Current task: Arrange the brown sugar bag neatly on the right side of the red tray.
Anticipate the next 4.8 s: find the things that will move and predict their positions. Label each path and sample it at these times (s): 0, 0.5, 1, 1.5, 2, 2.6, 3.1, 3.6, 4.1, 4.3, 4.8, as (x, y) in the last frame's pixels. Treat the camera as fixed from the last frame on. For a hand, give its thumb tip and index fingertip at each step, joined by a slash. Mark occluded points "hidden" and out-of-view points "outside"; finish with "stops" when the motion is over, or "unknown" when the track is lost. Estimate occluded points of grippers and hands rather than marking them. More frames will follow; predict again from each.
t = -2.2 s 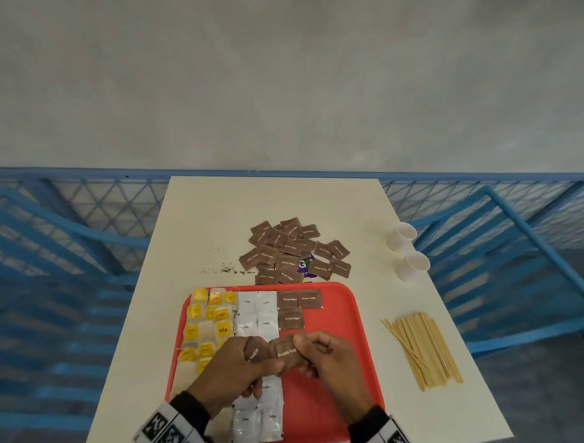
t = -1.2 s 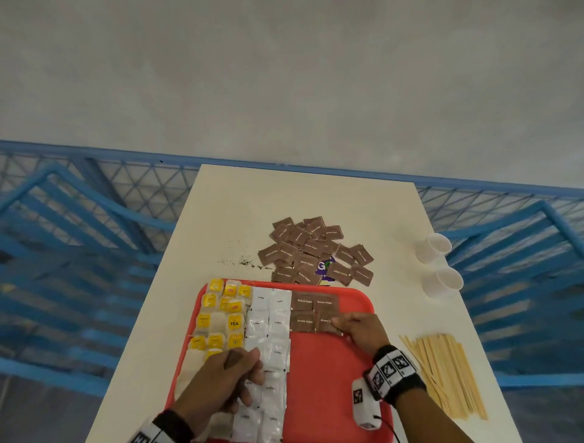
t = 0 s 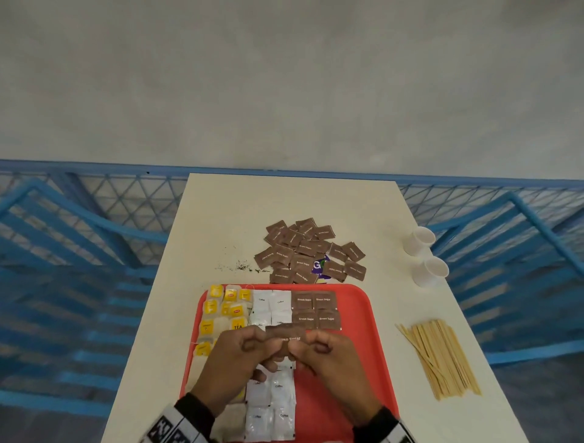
brown sugar packet: (287, 336) (295, 343) (293, 340) (296, 351) (333, 328) (306, 341) stops
left hand: (278, 344)/(275, 350) (284, 324)/(290, 333) (278, 320)/(285, 330) (290, 353)/(287, 369) (281, 355)/(270, 384) (263, 362)/(257, 374) (265, 357)/(258, 372) (260, 257)/(245, 274) (266, 255)/(262, 250) (270, 260)/(265, 249) (273, 258)/(269, 250)
right hand: (289, 346)/(291, 351) (301, 325)/(292, 332) (310, 331)/(305, 347) (307, 348)/(306, 355) (344, 328)/(342, 331) (314, 342)/(319, 350) (313, 339)/(317, 344) (351, 272)/(349, 278) (355, 272)/(360, 273) (350, 275)/(356, 265) (343, 263)/(347, 265)

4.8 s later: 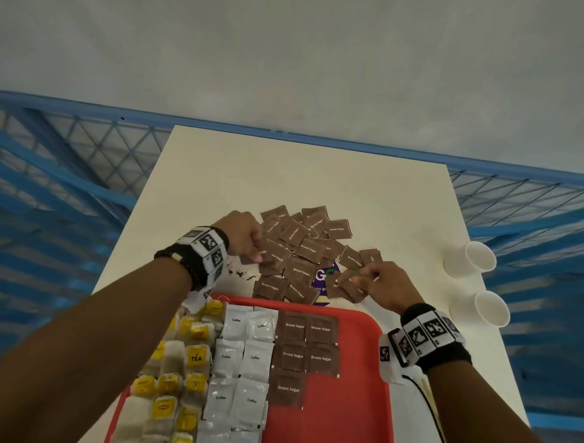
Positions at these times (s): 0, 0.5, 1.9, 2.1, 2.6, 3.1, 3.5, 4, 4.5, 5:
brown sugar packet: hidden hidden outside outside outside outside outside outside outside (324, 411)
stack of brown sugar packets: (260, 247) (281, 253) outside outside outside outside outside outside outside outside
left hand: (260, 261)/(256, 250) (271, 267)/(279, 252) (200, 411)/(228, 394) (205, 407)/(234, 397) (219, 420)/outside outside outside outside outside outside
right hand: (355, 280)/(361, 285) (343, 295)/(349, 282) outside outside outside outside outside outside outside (339, 397)/(336, 404)

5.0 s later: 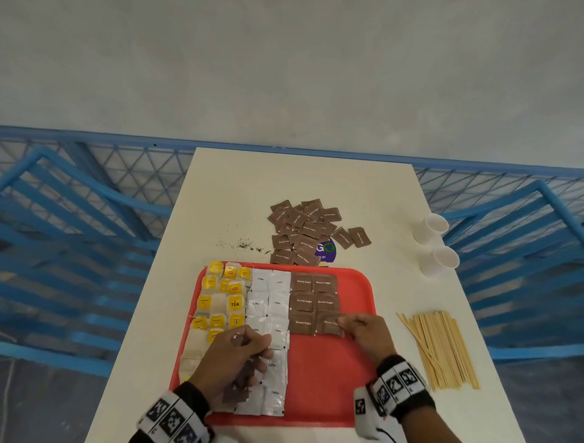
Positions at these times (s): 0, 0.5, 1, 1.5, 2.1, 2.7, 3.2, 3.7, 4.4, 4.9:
brown sugar packet: hidden hidden (250, 353) (277, 331) (286, 352) (291, 338) (298, 365) (301, 346) hidden hidden
brown sugar packet: hidden hidden hidden hidden hidden hidden hidden hidden (246, 361) (270, 356)
stack of brown sugar packets: (243, 375) (235, 363) (250, 329) (244, 338) (248, 325) (252, 328) (247, 370) (227, 358) (241, 371) (244, 370)
left hand: (272, 337)/(262, 347) (246, 315)/(257, 337) (253, 296)/(260, 299) (257, 296)/(267, 313) (283, 339)/(269, 344) (281, 329)/(272, 346) (266, 388)/(263, 397) (254, 347)/(250, 373) (251, 306)/(280, 337) (275, 331)/(270, 351)
right hand: (341, 320)/(339, 324) (330, 320)/(346, 322) (250, 350)/(259, 366) (290, 331)/(292, 353) (281, 329)/(282, 330) (301, 323)/(300, 325) (305, 361)/(305, 369) (304, 345)/(316, 355) (254, 354)/(267, 356) (278, 339)/(287, 348)

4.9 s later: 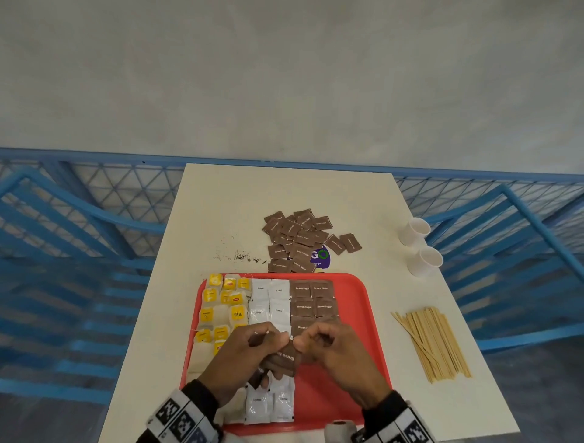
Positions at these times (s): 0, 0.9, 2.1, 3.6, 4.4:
brown sugar packet: (284, 357) (302, 339) (331, 355) hidden hidden
brown sugar packet: hidden hidden hidden (292, 351) (295, 330)
stack of brown sugar packets: (260, 373) (259, 343) (265, 369) hidden hidden
left hand: (288, 333)/(284, 353) (293, 346)/(288, 361) (293, 369)/(286, 384) (288, 340)/(281, 348) (291, 325)/(286, 334)
right hand: (291, 340)/(299, 348) (311, 319)/(306, 327) (339, 357)/(343, 365) (294, 329)/(297, 340) (295, 328)/(304, 336)

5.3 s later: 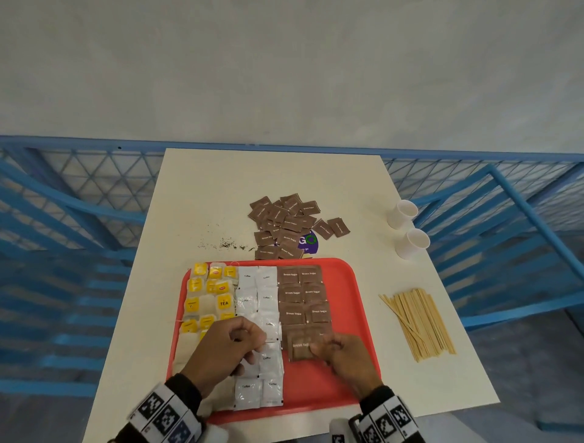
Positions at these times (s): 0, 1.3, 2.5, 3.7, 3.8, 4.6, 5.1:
brown sugar packet: (304, 345) (297, 363) stops
brown sugar packet: hidden (264, 330) (311, 331) (321, 359) (320, 359) hidden hidden
left hand: (262, 335)/(261, 341) (259, 308)/(259, 322) (299, 316)/(295, 326) (293, 360)/(302, 348) (294, 363)/(301, 349) (273, 244)/(253, 250) (274, 255)/(258, 254)
right hand: (312, 349)/(315, 353) (276, 320)/(266, 341) (320, 320)/(313, 331) (320, 367)/(331, 365) (321, 363)/(329, 363) (282, 249)/(301, 242) (304, 246)/(312, 245)

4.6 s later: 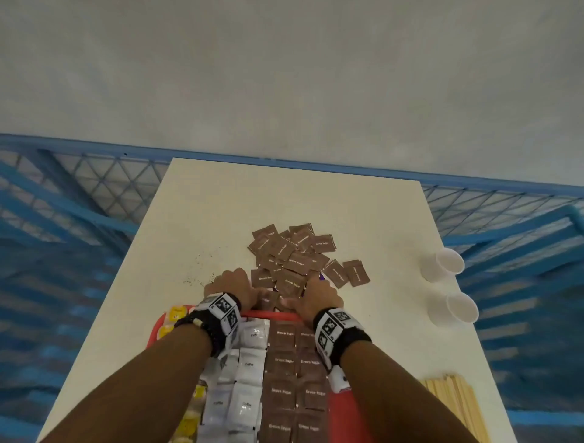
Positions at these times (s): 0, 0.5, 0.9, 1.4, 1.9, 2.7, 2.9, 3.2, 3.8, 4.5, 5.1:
handful of brown sugar packets: hidden (268, 298) (254, 275) (268, 275) (259, 272) (220, 332) (218, 374) outside (206, 441) (212, 439) outside
left hand: (270, 290)/(247, 292) (271, 302)/(253, 295) (255, 279)/(247, 277) (267, 284)/(261, 274) (254, 267)/(259, 262) (220, 292)/(247, 311) (219, 320)/(258, 350) (232, 403)/outside outside outside outside
right hand: (279, 300)/(305, 289) (308, 295)/(318, 298) (300, 271)/(302, 270) (292, 278)/(292, 274) (302, 264)/(311, 253) (222, 332)/(233, 313) (203, 402)/(215, 351) outside outside outside outside

